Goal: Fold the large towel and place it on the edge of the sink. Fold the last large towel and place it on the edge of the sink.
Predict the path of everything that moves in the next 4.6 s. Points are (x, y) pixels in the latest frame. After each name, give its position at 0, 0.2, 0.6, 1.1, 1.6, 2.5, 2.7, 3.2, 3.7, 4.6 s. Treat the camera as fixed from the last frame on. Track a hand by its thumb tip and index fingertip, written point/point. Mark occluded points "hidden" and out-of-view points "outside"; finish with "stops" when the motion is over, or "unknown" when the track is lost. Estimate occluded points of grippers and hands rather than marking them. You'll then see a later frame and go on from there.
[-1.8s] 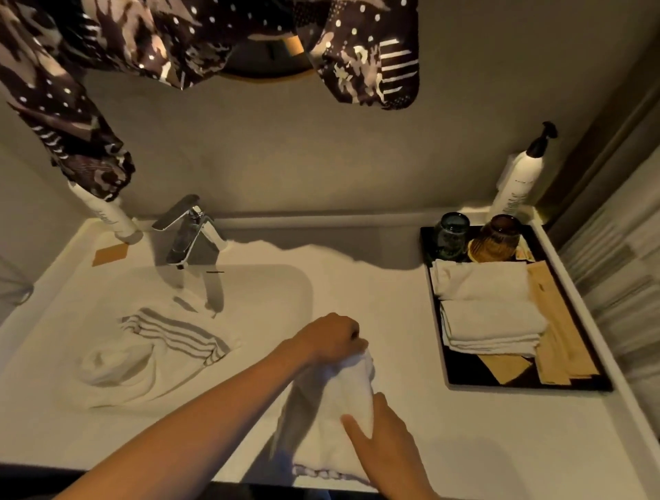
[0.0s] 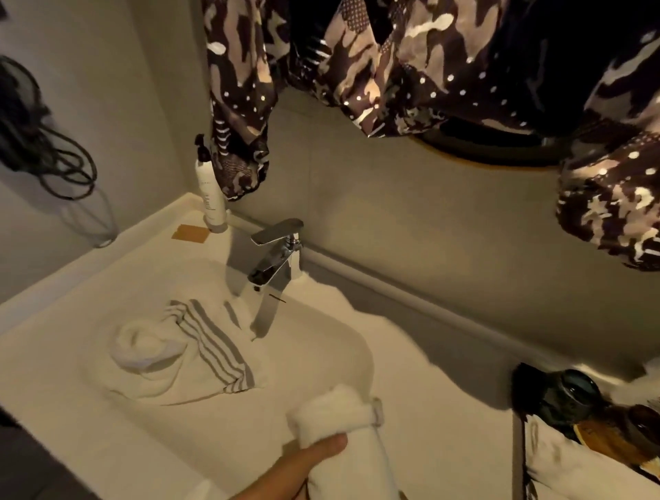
rolled white towel: (345, 454) (362, 337) (337, 288) (341, 287) stops
white towel with grey stripes: (177, 354) (177, 354) (177, 354) (177, 354) (177, 354) (188, 351) (176, 350) (213, 366) (435, 412) outside
right hand: outside/(415, 467) (382, 367)/(396, 342) (366, 305)/(361, 291) (369, 309)/(375, 292) (302, 354)/(310, 326) (189, 348)/(218, 313) (151, 318)/(161, 284) (307, 369)/(320, 326) outside outside

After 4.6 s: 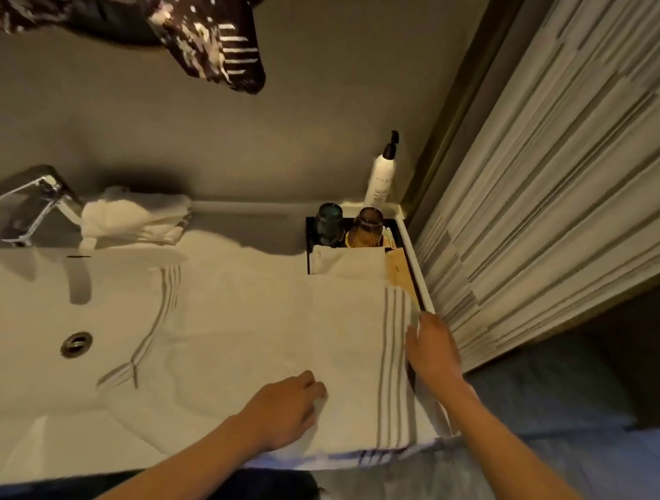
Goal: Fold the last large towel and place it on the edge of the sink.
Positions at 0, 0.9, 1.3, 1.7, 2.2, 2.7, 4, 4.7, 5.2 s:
white towel with grey stripes: (284, 350) hidden hidden hidden (274, 329) (276, 332) (277, 363) (225, 439) (236, 378)

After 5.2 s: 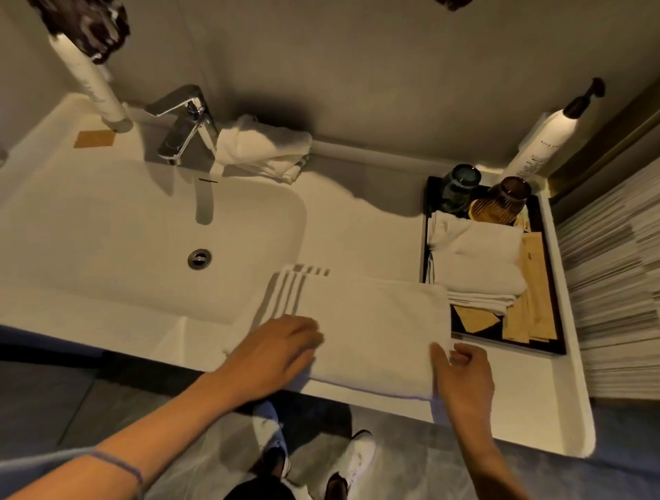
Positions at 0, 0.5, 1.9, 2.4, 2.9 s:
white towel with grey stripes: (351, 332) (389, 345) (334, 321) (333, 338) (326, 267)
left hand: (312, 351)/(323, 341) (357, 335)/(372, 327) (341, 310)/(338, 325) (332, 312)/(310, 337) (319, 258)/(317, 253)
right hand: (436, 345)/(448, 351) (443, 341)/(457, 323) (311, 398)/(319, 358) (313, 364)/(349, 358) (348, 286)/(359, 274)

